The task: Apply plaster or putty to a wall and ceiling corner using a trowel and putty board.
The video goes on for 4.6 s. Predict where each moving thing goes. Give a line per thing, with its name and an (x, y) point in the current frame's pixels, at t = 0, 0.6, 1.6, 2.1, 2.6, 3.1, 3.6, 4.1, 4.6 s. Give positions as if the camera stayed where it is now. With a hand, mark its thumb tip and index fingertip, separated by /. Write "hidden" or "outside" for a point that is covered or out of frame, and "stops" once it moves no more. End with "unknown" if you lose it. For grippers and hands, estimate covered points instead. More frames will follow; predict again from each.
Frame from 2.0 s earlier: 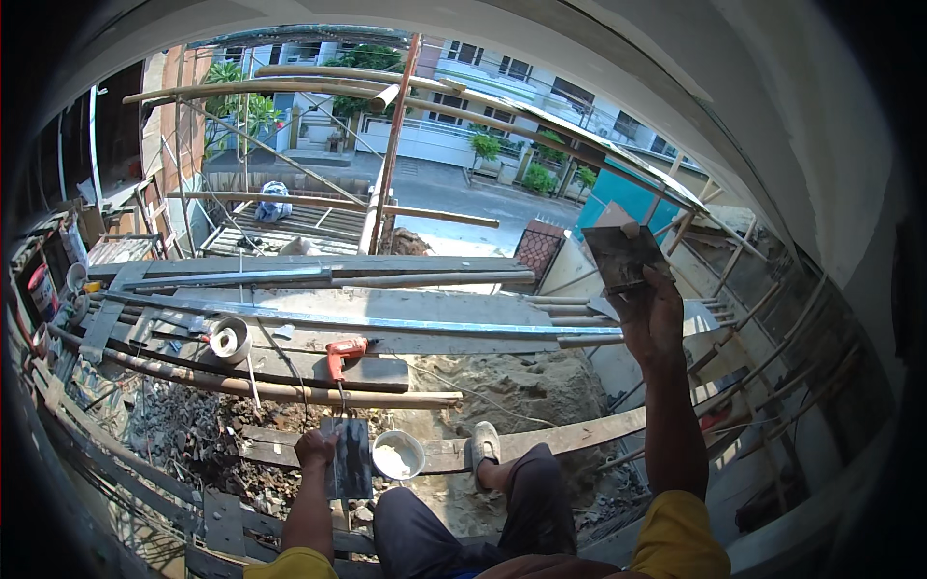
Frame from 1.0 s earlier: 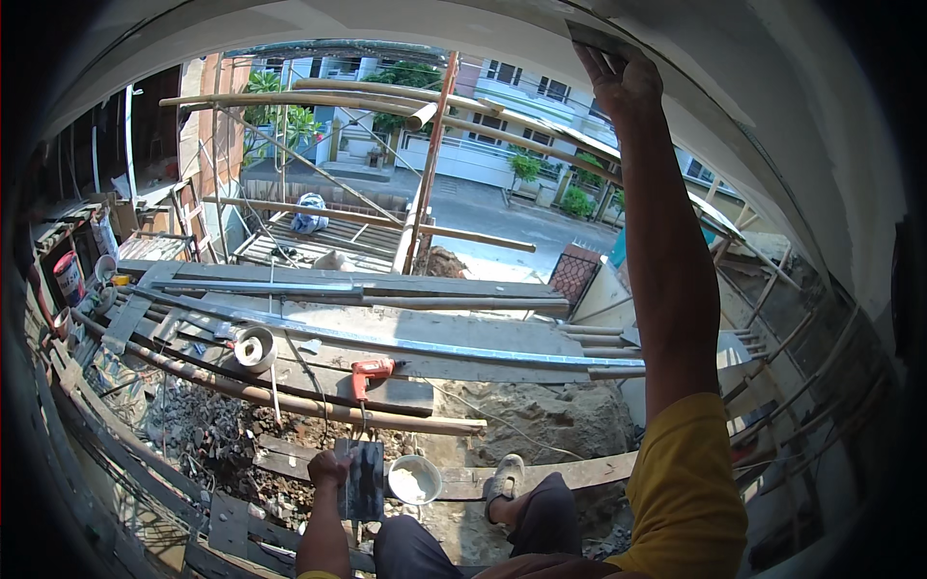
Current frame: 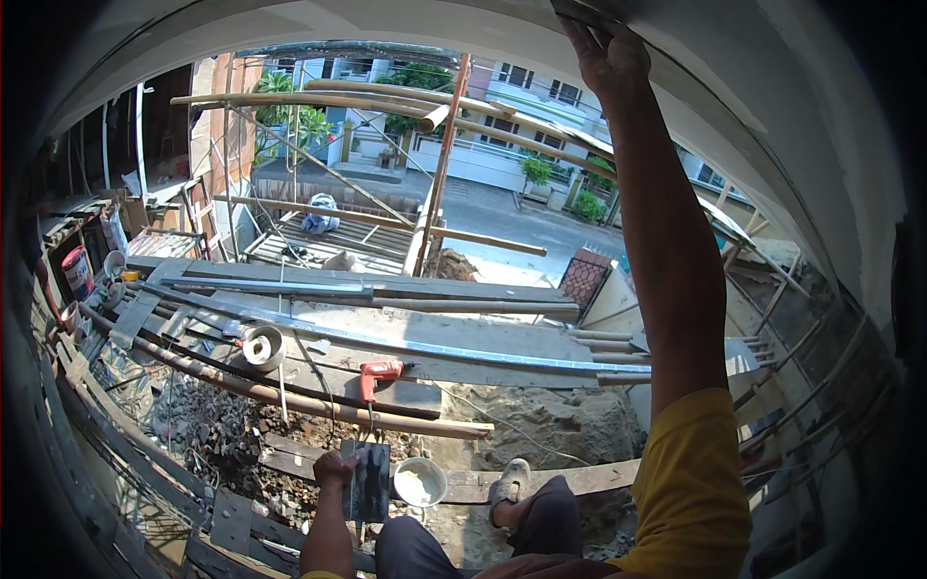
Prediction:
small square metal putty scraper: (584, 13) (637, 14) (622, 9) (545, 10) (655, 51) (695, 94) (722, 131) (772, 137) (743, 114)
right hand: (606, 15)/(593, 6) (668, 28)/(657, 13) (590, 20)/(612, 14) outside (629, 42)/(641, 35) outside (736, 136)/(738, 128) (792, 146)/(785, 135) (743, 110)/(737, 109)

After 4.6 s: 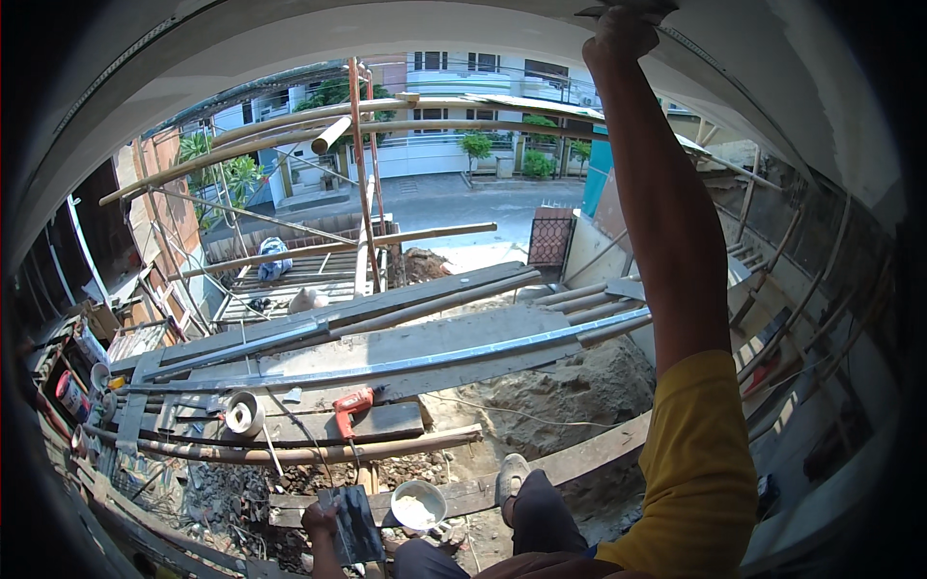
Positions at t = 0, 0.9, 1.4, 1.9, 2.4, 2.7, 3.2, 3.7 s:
small square metal putty scraper: (627, 9) (466, 400) (504, 365) (666, 60) (672, 30) (682, 43) (421, 277) (426, 417)
large rectangular metal putty board: (352, 524) (410, 452) (392, 435) (336, 520) (337, 516) (340, 514) (341, 498) (350, 485)
left hand: (338, 502)/(326, 511) (367, 428)/(390, 420) (362, 408)/(358, 411) (307, 497)/(292, 502) (306, 496)/(298, 499) (310, 491)/(305, 495) (301, 489)/(307, 482) (309, 471)/(324, 459)
right hand: (624, 4)/(618, 5) (485, 415)/(458, 403) (511, 377)/(501, 365) (682, 62)/(673, 53) (692, 31)/(680, 20) (693, 33)/(683, 25) (425, 301)/(426, 279) (440, 414)/(437, 407)

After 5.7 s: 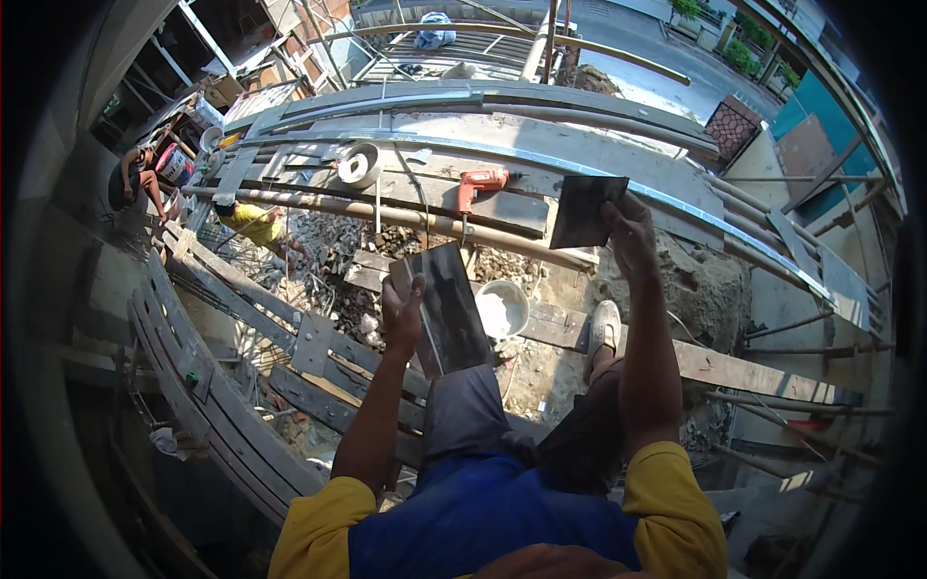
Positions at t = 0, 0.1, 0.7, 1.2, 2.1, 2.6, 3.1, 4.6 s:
small square metal putty scraper: (587, 211) (660, 233) (556, 291) (510, 290) (520, 288) (558, 268) (593, 281) (620, 276)
large rectangular metal putty board: (442, 310) (430, 292) (463, 309) (473, 321) (468, 313) (520, 298) (513, 260) (498, 279)
left hand: (428, 274)/(417, 271) (409, 264)/(406, 267) (442, 275)/(463, 288) (456, 291)/(472, 307) (442, 293)/(464, 294) (500, 269)/(523, 269) (504, 282)/(480, 260) (446, 251)/(461, 236)
right hand: (587, 212)/(584, 207) (644, 229)/(652, 228) (547, 281)/(551, 275) (513, 301)/(512, 295) (529, 288)/(526, 286) (576, 290)/(558, 274) (608, 281)/(603, 277) (620, 288)/(619, 278)

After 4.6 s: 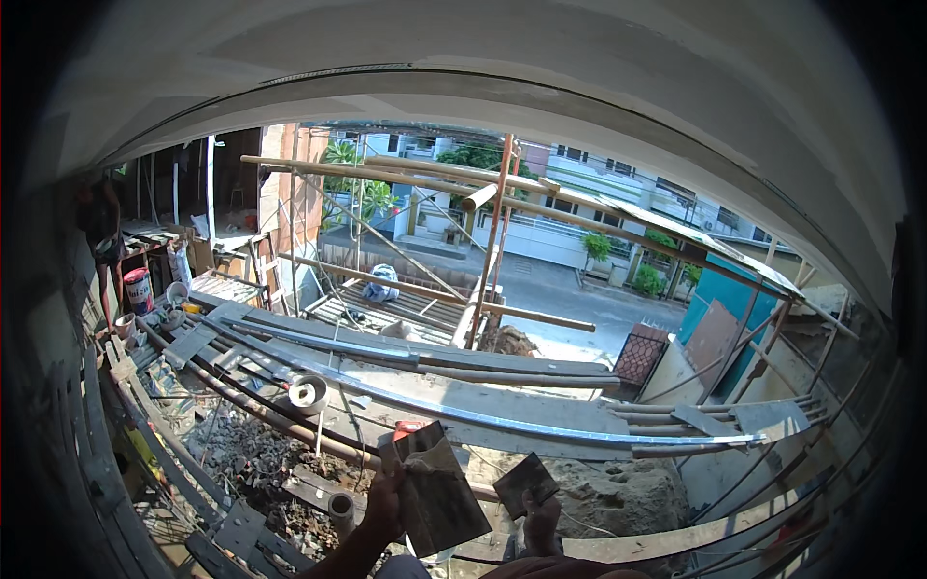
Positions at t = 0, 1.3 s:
small square metal putty scraper: (526, 485) (418, 463)
large rectangular metal putty board: (435, 489) (392, 508)
left hand: (398, 467)/(407, 460) (349, 488)/(365, 489)
right hand: (527, 493)/(525, 487) (420, 477)/(416, 463)

